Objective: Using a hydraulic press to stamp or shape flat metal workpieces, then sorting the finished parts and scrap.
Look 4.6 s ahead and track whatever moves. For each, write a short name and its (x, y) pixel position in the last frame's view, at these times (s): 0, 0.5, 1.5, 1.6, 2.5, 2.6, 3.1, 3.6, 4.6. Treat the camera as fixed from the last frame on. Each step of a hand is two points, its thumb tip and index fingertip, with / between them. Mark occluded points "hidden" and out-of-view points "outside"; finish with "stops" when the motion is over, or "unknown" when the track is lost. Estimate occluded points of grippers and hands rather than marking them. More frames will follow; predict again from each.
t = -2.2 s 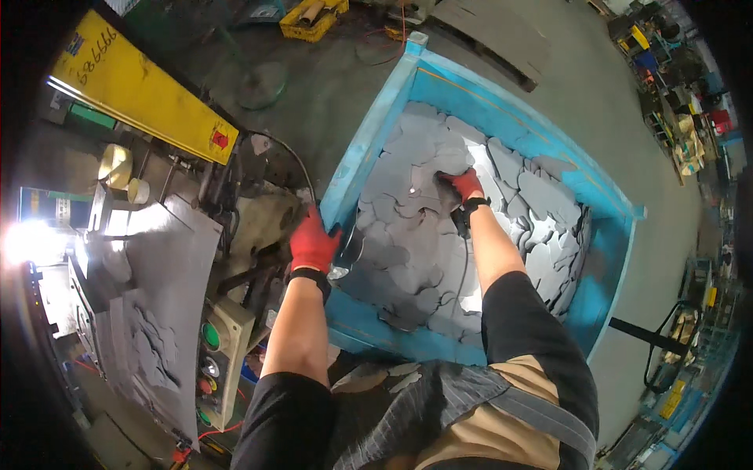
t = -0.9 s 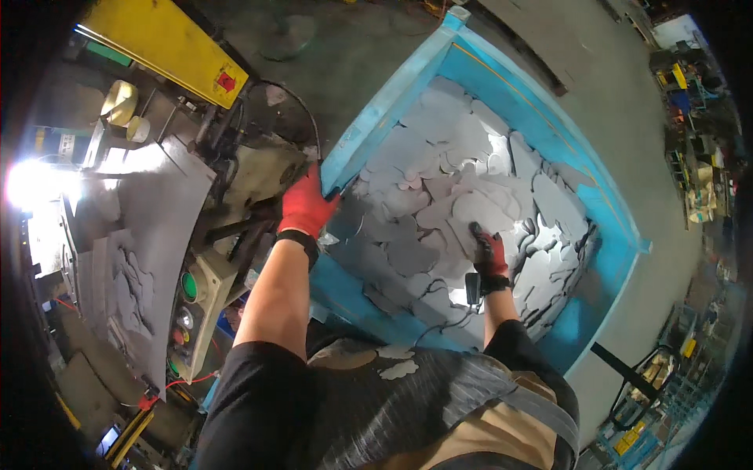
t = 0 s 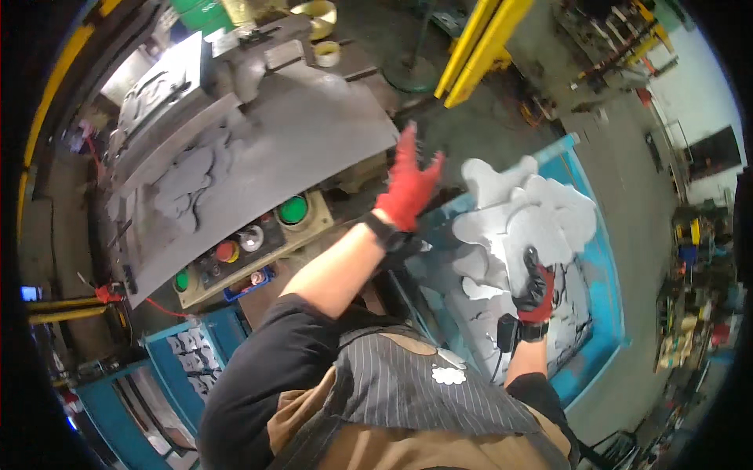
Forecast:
bunch of flat grey metal blanks: (521, 223) (276, 131) (320, 119) (320, 119) hidden hidden hidden hidden hidden
stack of flat grey metal blanks: hidden hidden hidden hidden (494, 198) (494, 200) (498, 213) (531, 262) (218, 155)
left hand: (440, 154)/(412, 124) (246, 180)/(224, 158) (488, 203)/(488, 167) (488, 205)/(484, 173) (475, 207)/(473, 175) (475, 206)/(472, 175) (477, 206)/(473, 177) (484, 199)/(476, 173) (234, 163)/(229, 140)
right hand: (522, 269)/(531, 249) (303, 139)/(296, 134) (535, 253)/(524, 248) (535, 271)/(525, 267) (487, 203)/(493, 197) (487, 200)/(489, 197) (493, 226)/(500, 219) (523, 287)/(536, 275) (404, 237)/(422, 200)

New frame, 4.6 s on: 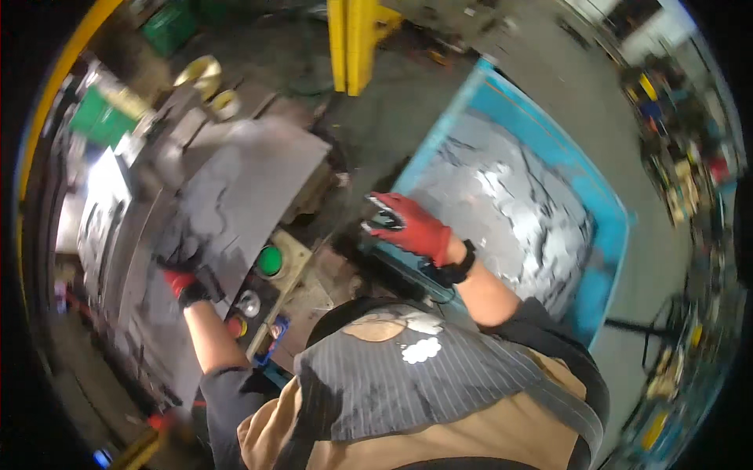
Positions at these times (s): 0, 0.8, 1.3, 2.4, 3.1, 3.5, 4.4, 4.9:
stack of flat grey metal blanks: hidden hidden (467, 190) (485, 233) (461, 193) (239, 230) hidden hidden
left hand: (196, 243)/(181, 225) (426, 163)/(406, 138) (424, 166)/(407, 143) (427, 166)/(410, 145) (418, 198)/(401, 178) (239, 253)/(223, 238) (343, 202)/(330, 168) (410, 188)/(400, 156)
right hand: (373, 234)/(373, 193) (575, 206)/(569, 200) (455, 217)/(473, 186) (499, 241)/(497, 237) (483, 235)/(477, 215) (294, 239)/(285, 200) (481, 215)/(474, 209) (450, 192)/(465, 190)

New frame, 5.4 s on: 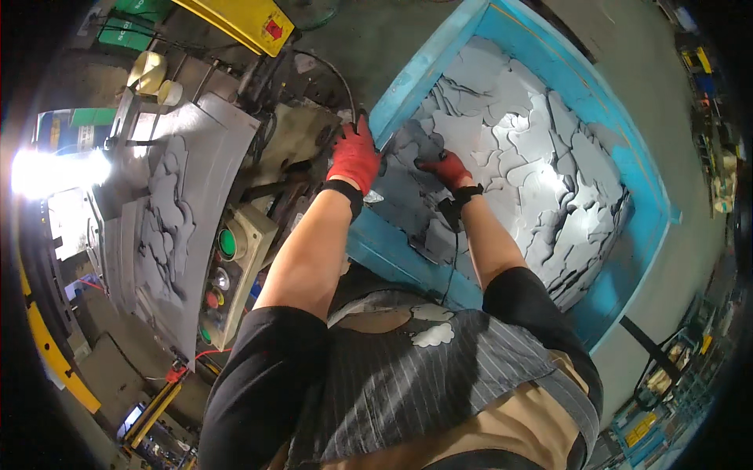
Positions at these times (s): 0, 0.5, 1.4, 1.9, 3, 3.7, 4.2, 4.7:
stack of flat grey metal blanks: (414, 147) (425, 152) (439, 208) (175, 189) hidden hidden hidden hidden
stack of flat grey metal blanks: hidden hidden hidden hidden hidden hidden (423, 211) (458, 224)
left hand: (376, 155)/(358, 115) (377, 154)/(361, 116) (370, 233)/(380, 191) (193, 222)/(173, 205) (332, 151)/(294, 109) (362, 150)/(342, 114) (366, 148)/(348, 115) (365, 150)/(352, 119)
right hand: (422, 163)/(429, 152) (435, 168)/(437, 161) (485, 228)/(478, 210) (225, 192)/(229, 149) (457, 254)/(473, 227) (436, 234)/(445, 195) (431, 232)/(441, 214) (465, 222)/(472, 208)

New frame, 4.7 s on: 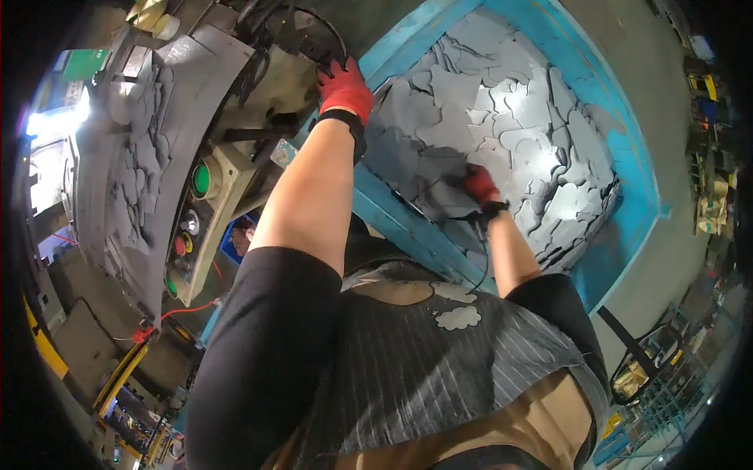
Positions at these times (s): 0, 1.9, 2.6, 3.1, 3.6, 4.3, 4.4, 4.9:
stack of flat grey metal blanks: (445, 182) (136, 163) hidden hidden hidden hidden hidden hidden
left hand: (357, 91)/(348, 60) (126, 166)/(133, 157) (308, 121)/(300, 86) (380, 166)/(379, 142) (378, 161)/(379, 139) stops
right hand: (452, 180)/(460, 168) (275, 153)/(270, 125) (446, 203)/(447, 175) (471, 229)/(506, 200) (456, 224)/(458, 206) (500, 253)/(507, 237) (493, 255)/(508, 232) (497, 261)/(511, 240)

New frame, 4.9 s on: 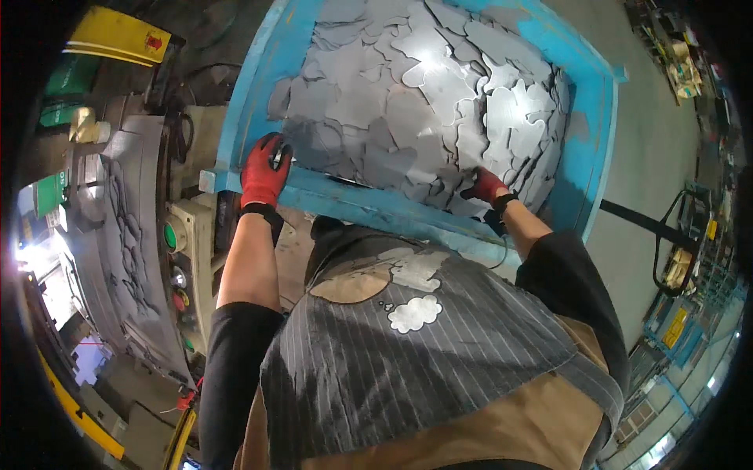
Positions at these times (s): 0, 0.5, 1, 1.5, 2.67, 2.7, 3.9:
stack of flat grey metal blanks: hidden (433, 188) (415, 140) (400, 119) (382, 138) (381, 140) (401, 129)
right hand: (464, 198)/(472, 173) (442, 190)/(440, 180) (425, 129)/(424, 116) (408, 134)/(439, 102) (376, 156)/(384, 120) (376, 161)/(387, 121) (428, 135)/(420, 140)

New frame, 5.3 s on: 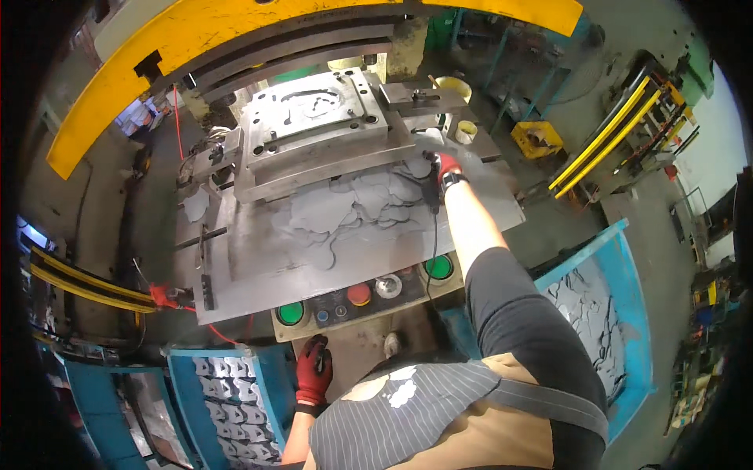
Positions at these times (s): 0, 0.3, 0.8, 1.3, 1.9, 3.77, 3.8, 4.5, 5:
stack of flat grey metal blanks: hidden hidden hidden hidden (582, 393) (448, 238) (439, 233) (402, 197) (354, 186)
left hand: (328, 352)/(324, 341) (335, 335)/(332, 322) (495, 308)/(512, 295) (537, 338)/(542, 327) (533, 337)/(540, 330) (382, 341)/(383, 325) (366, 341)/(365, 325) (348, 267)/(340, 243) (359, 213)/(355, 195)
right hand: (427, 164)/(430, 160) (436, 157)/(437, 158) (578, 311)/(578, 305) (576, 380)/(581, 378) (579, 392)/(588, 392) (469, 238)/(461, 223) (450, 228)/(444, 214) (410, 190)/(409, 208) (371, 231)/(364, 191)

